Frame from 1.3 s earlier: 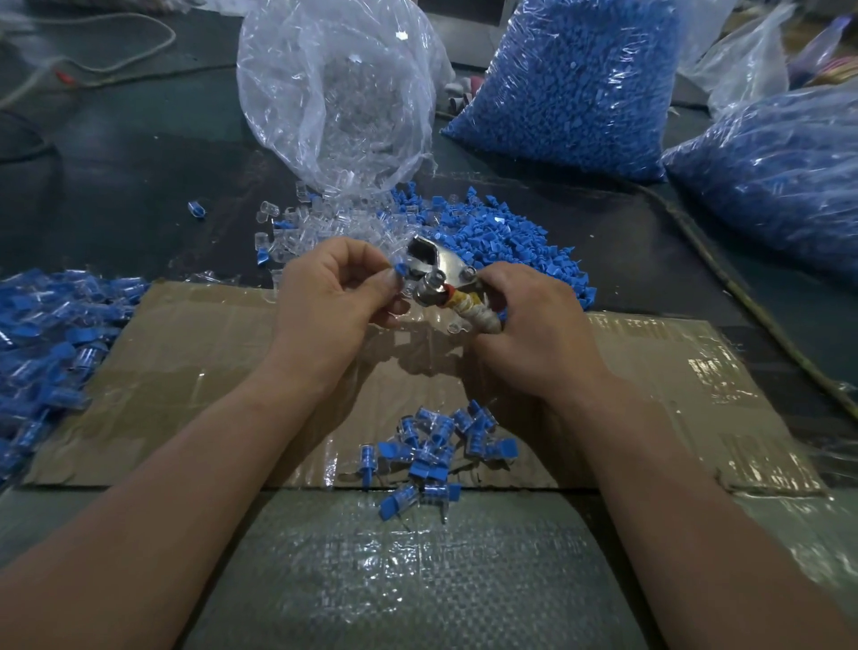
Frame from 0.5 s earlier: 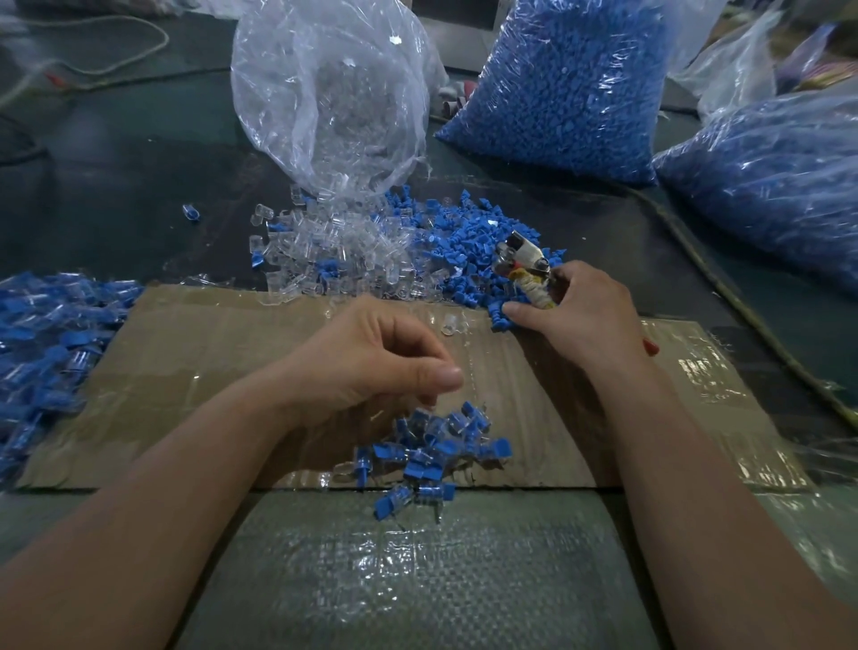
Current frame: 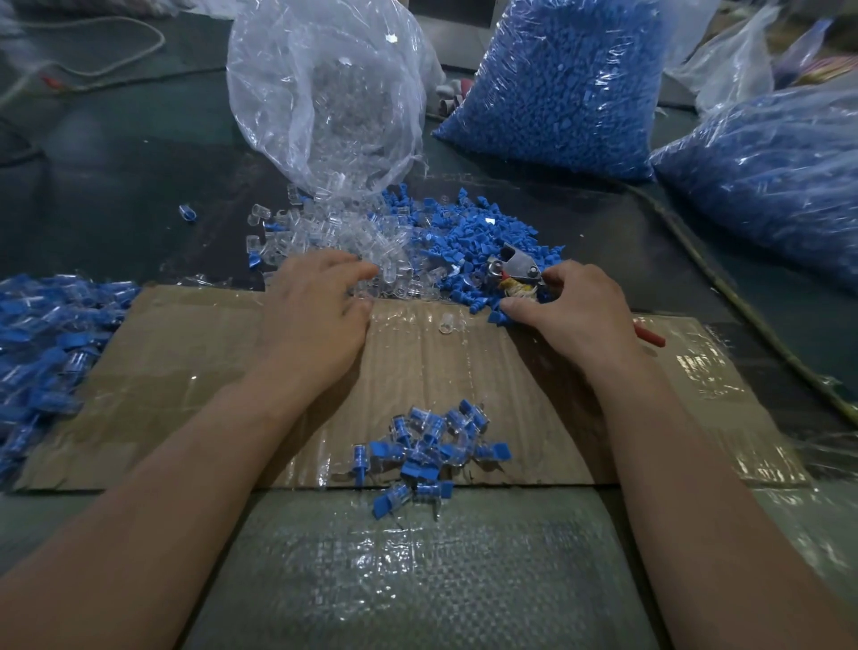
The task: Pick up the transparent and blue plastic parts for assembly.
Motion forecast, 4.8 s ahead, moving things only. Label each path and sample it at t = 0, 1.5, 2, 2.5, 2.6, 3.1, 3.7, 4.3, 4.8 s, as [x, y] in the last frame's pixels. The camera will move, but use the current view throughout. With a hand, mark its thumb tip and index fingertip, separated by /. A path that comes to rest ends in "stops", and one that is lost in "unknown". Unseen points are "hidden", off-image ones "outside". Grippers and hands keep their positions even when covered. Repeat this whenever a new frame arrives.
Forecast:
pliers with red and taped handles: [534, 285] [562, 299] stops
transparent plastic part: hidden [414, 293] [418, 301] [419, 312] [419, 313] [410, 314] [414, 303] stops
blue plastic part: hidden [456, 281] [433, 289] [425, 304] [425, 303] [417, 306] [421, 300] stops
left hand: [370, 289]/[376, 252] [408, 297]/[418, 289] [414, 296]/[433, 298] [415, 298]/[422, 300] [415, 298]/[426, 302] [416, 292]/[413, 296] [420, 307]/[415, 299] [421, 315]/[417, 304] [417, 320]/[419, 304]
right hand: [496, 295]/[540, 267] [457, 284]/[450, 275] [437, 289]/[435, 277] [426, 301]/[429, 303] [423, 306]/[432, 307] [412, 324]/[403, 291] [406, 330]/[407, 297] [422, 311]/[417, 283] [430, 305]/[424, 277]

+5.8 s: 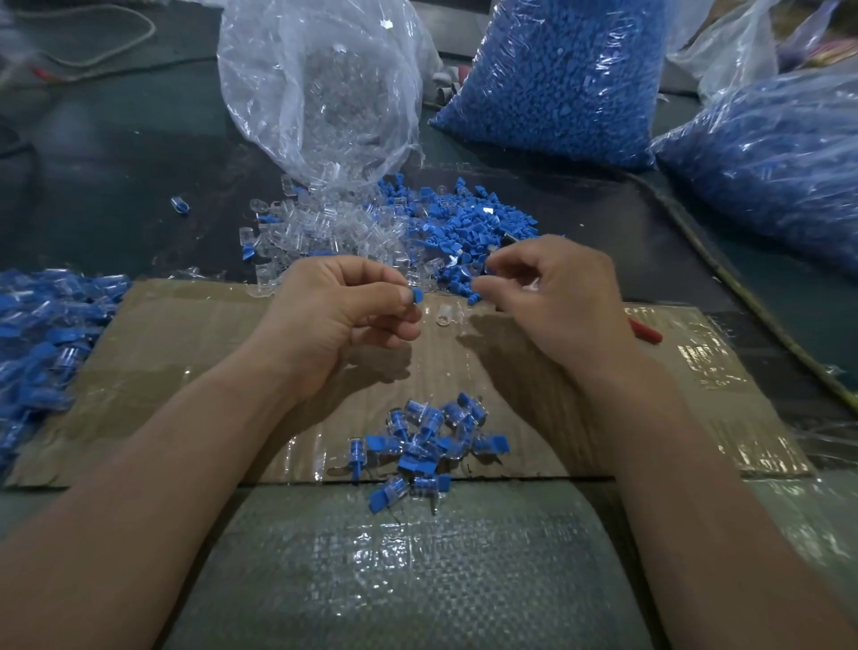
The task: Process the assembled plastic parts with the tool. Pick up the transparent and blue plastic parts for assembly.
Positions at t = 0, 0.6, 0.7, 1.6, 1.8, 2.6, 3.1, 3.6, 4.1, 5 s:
pliers with red and taped handles: [638, 328] [538, 290] [536, 289] [457, 272] [451, 275] [449, 285] [449, 282] [519, 255] [527, 269] [515, 280]
transparent plastic part: [410, 293] [408, 287] [402, 286] [388, 257] [388, 256] [388, 259] [387, 258] [440, 322] hidden hidden
blue plastic part: [417, 295] [415, 288] [409, 287] [384, 253] [383, 252] [383, 254] [383, 252] [444, 327] hidden hidden
transparent plastic part: [446, 315] [446, 315] [446, 315] [446, 315] [446, 315] [446, 315] [446, 315] [446, 315] [446, 315] [414, 319]
left hand: [413, 308]/[412, 301] [409, 300]/[407, 293] [404, 300]/[401, 291] [385, 263]/[383, 256] [385, 261]/[383, 254] [388, 264]/[387, 258] [385, 264]/[385, 256] [430, 328]/[443, 319] [437, 327]/[438, 326] [430, 321]/[450, 303]
right hand: [465, 278]/[480, 261] [507, 331]/[555, 279] [510, 325]/[553, 285] [486, 309]/[473, 260] [480, 315]/[464, 264] [457, 322]/[444, 286] [463, 315]/[451, 272] [493, 285]/[530, 246] [499, 300]/[546, 255] [480, 308]/[534, 269]

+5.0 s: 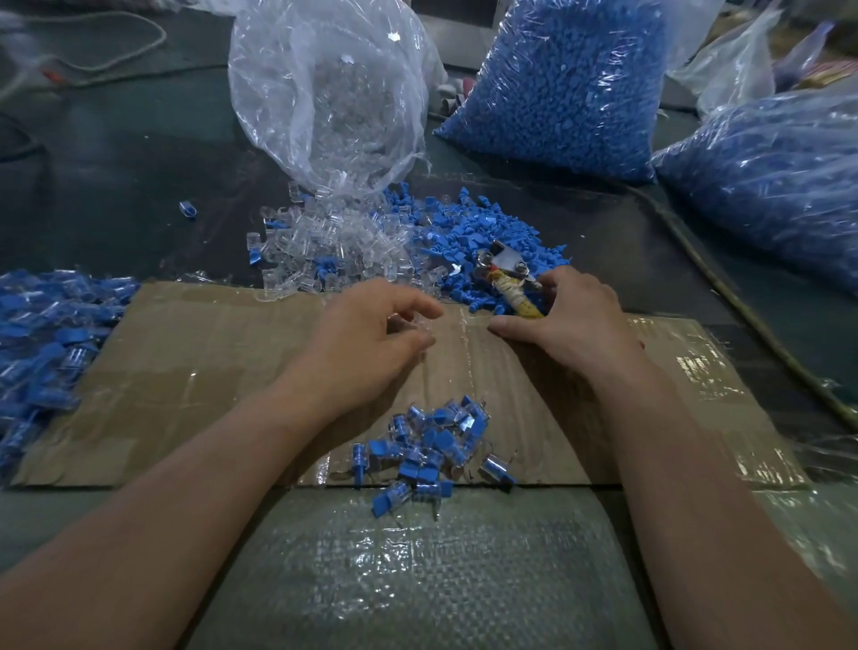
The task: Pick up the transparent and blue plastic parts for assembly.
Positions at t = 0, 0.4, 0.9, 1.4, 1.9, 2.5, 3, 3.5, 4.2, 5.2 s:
pliers with red and taped handles: [516, 290] [516, 288] [564, 300] stops
transparent plastic part: [417, 326] [415, 318] [404, 305] [404, 299] [412, 294] [423, 285] [421, 292] [416, 302] [421, 305] [415, 300]
left hand: [433, 328]/[453, 311] [416, 316]/[440, 301] [404, 293]/[422, 264] [399, 294]/[414, 281] [408, 291]/[426, 271] [415, 295]/[436, 251] [425, 312]/[431, 282] [423, 311]/[422, 301] stops
right hand: [482, 316]/[535, 278] [479, 309]/[533, 273] [467, 302]/[468, 275] [473, 274]/[475, 273] [431, 295]/[423, 281] [416, 302]/[422, 262] [416, 308]/[414, 281] [410, 326]/[416, 295] [422, 319]/[415, 287] [508, 300]/[543, 266]

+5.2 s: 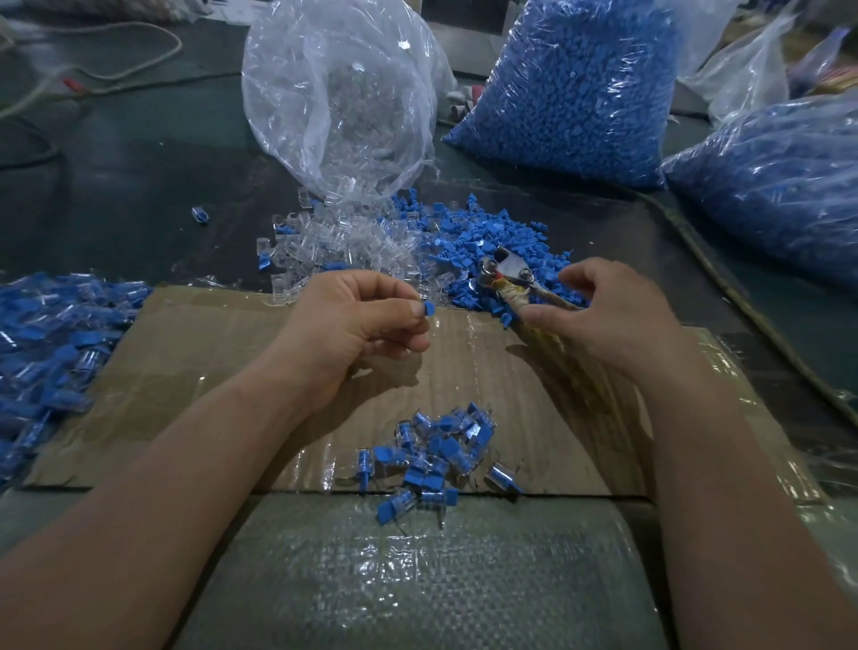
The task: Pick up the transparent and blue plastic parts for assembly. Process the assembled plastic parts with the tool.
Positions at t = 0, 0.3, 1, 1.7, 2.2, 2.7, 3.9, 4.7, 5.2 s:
pliers with red and taped handles: [531, 295] [531, 300] [520, 259] [460, 290] [460, 297] [456, 301] [541, 286] [537, 300] [525, 303]
transparent plastic part: [421, 307] [420, 305] [409, 296] [399, 270] [401, 272] [396, 274] hidden hidden hidden
blue plastic part: [429, 308] [427, 305] [416, 295] [394, 264] [397, 266] [394, 268] hidden hidden hidden
left hand: [426, 317]/[423, 310] [423, 314]/[420, 307] [410, 308]/[410, 298] [400, 275]/[395, 265] [404, 278]/[401, 269] [398, 278]/[400, 273] [458, 398]/[467, 391] [357, 291]/[364, 263] [367, 286]/[375, 268]
right hand: [515, 307]/[551, 272] [504, 343]/[550, 304] [535, 307]/[536, 256] [486, 325]/[480, 282] [469, 335]/[465, 303] [466, 341]/[472, 319] [513, 312]/[562, 284] [502, 323]/[556, 305] [486, 323]/[532, 272]

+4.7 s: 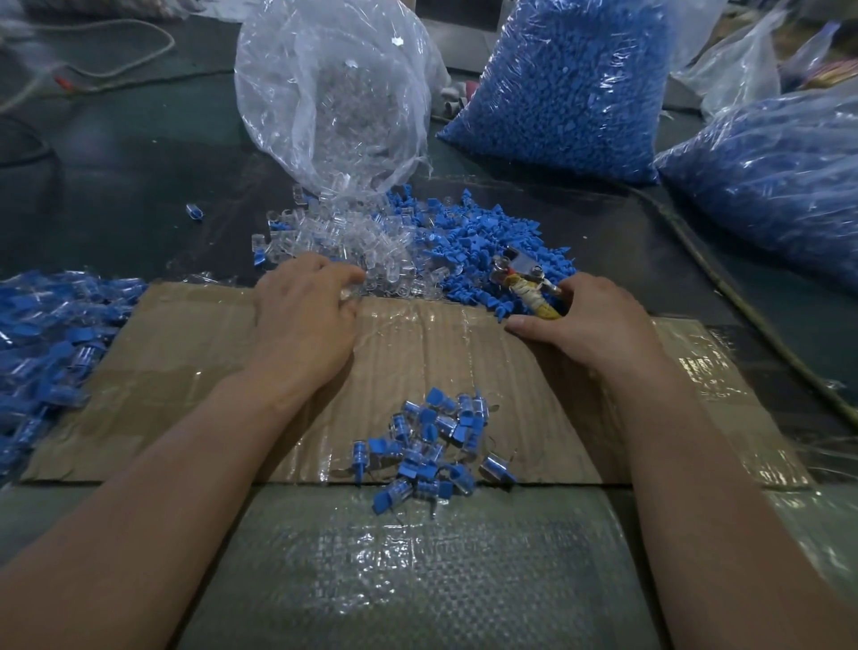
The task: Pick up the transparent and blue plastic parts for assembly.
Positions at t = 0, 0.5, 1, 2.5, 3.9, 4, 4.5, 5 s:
pliers with red and taped handles: [531, 292] [519, 295] [561, 302] stops
transparent plastic part: hidden hidden [392, 295] [414, 288] [421, 304] stops
left hand: [353, 286]/[359, 259] [363, 280]/[370, 263] [399, 294]/[414, 266] [406, 287]/[422, 293] [424, 312]/[430, 294] [425, 312]/[430, 294] [433, 317]/[434, 300] [419, 314]/[417, 302]
right hand: [497, 317]/[550, 299] [481, 316]/[526, 266] [492, 312]/[473, 281] [447, 283]/[446, 285] [415, 314]/[426, 301] [417, 310]/[431, 288] [417, 314]/[411, 285] [414, 324]/[409, 293]

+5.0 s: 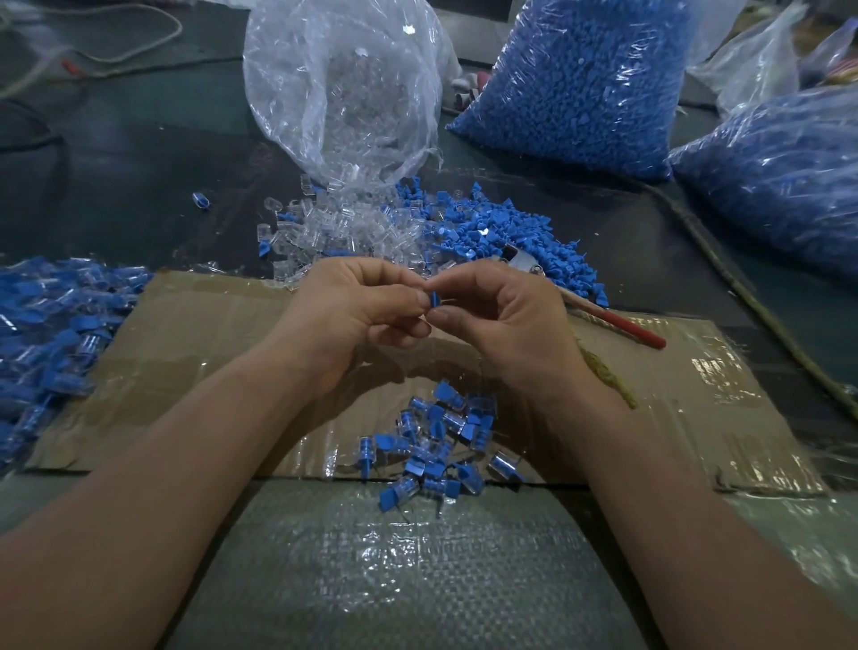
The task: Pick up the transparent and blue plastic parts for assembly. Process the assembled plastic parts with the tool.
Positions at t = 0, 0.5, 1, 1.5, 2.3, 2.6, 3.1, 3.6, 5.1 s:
pliers with red and taped handles: [568, 296] [568, 296] [568, 296] [542, 289] [539, 250] [493, 268] [465, 285] stops
transparent plastic part: [428, 299] [433, 299] [429, 306] [419, 291] [410, 279] [403, 265] [406, 260] [409, 266] [409, 267]
blue plastic part: [434, 299] [443, 295] [437, 306] [426, 291] [415, 276] [404, 259] [402, 255] [405, 261] [405, 262]
left hand: [429, 309]/[426, 297] [428, 305]/[436, 294] [433, 319]/[432, 305] [422, 304]/[418, 292] [412, 289]/[410, 281] [398, 269]/[400, 260] [403, 266]/[403, 256] [405, 273]/[406, 263] [400, 271]/[402, 264]
right hand: [423, 319]/[419, 287] [436, 302]/[429, 274] [434, 310]/[422, 283] [512, 301]/[555, 256] [545, 294]/[543, 271] [506, 308]/[509, 272] [472, 324]/[479, 287] [468, 329]/[473, 299] [475, 321]/[476, 292]

